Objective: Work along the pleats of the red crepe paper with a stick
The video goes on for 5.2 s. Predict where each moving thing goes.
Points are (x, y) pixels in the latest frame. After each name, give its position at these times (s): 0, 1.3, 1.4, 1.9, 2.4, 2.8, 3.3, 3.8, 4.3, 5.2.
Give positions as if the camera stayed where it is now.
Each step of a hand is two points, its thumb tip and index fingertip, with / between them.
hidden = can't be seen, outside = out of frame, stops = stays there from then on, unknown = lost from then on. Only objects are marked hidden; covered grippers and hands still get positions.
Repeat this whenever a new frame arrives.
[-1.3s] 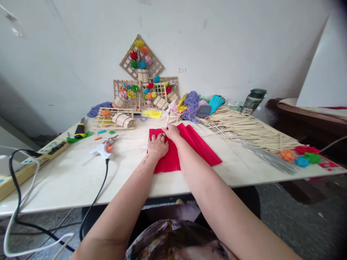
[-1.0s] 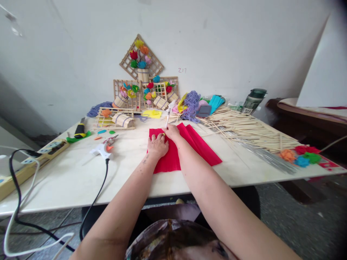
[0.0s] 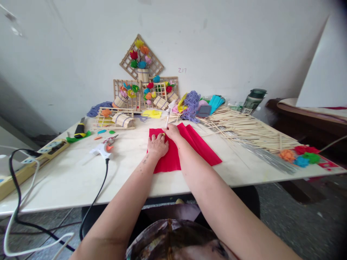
white and pink pen-like stick: (168, 120) (167, 120) (167, 120) (167, 120) (171, 123) (175, 125) (172, 126) (171, 126) stops

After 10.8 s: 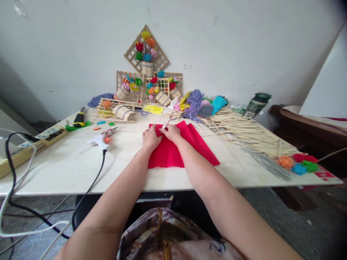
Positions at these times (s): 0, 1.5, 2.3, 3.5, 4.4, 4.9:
white and pink pen-like stick: (167, 122) (183, 118) (182, 118) (176, 120) (176, 121) (179, 118)
left hand: (162, 136)/(156, 125) (165, 136)/(165, 132) (166, 135)/(167, 132) (171, 137)/(171, 135) (171, 138)/(169, 133) (171, 138)/(170, 133)
right hand: (159, 129)/(163, 129) (172, 120)/(173, 124) stops

